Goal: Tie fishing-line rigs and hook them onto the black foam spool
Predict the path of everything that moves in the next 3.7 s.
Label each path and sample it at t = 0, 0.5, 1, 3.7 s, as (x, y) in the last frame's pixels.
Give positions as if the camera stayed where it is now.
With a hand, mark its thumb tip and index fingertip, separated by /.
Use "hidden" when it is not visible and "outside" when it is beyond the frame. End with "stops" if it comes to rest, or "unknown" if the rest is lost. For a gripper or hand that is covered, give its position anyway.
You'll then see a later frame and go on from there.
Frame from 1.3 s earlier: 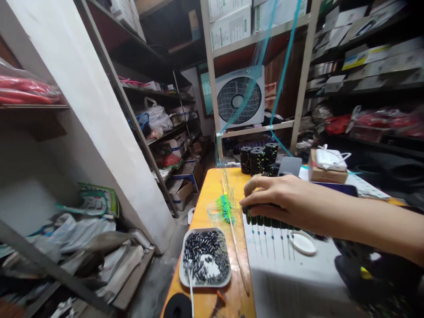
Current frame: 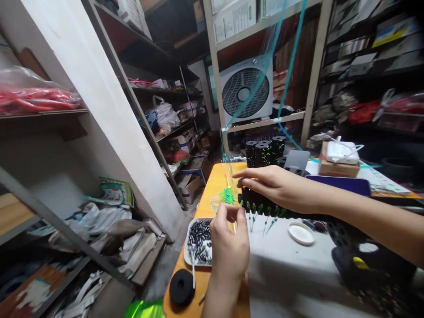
left hand: (240, 208)/(242, 216) (243, 214)/(245, 227) (252, 212)/(254, 220) (235, 244)/(245, 243)

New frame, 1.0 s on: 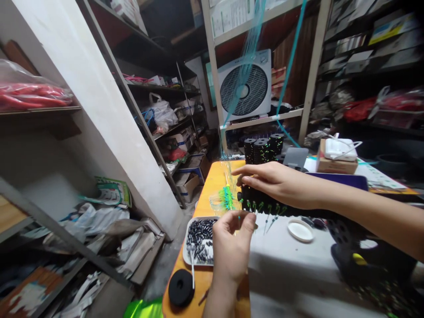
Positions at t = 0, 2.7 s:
left hand: (252, 210)/(254, 218) (234, 242)/(244, 240)

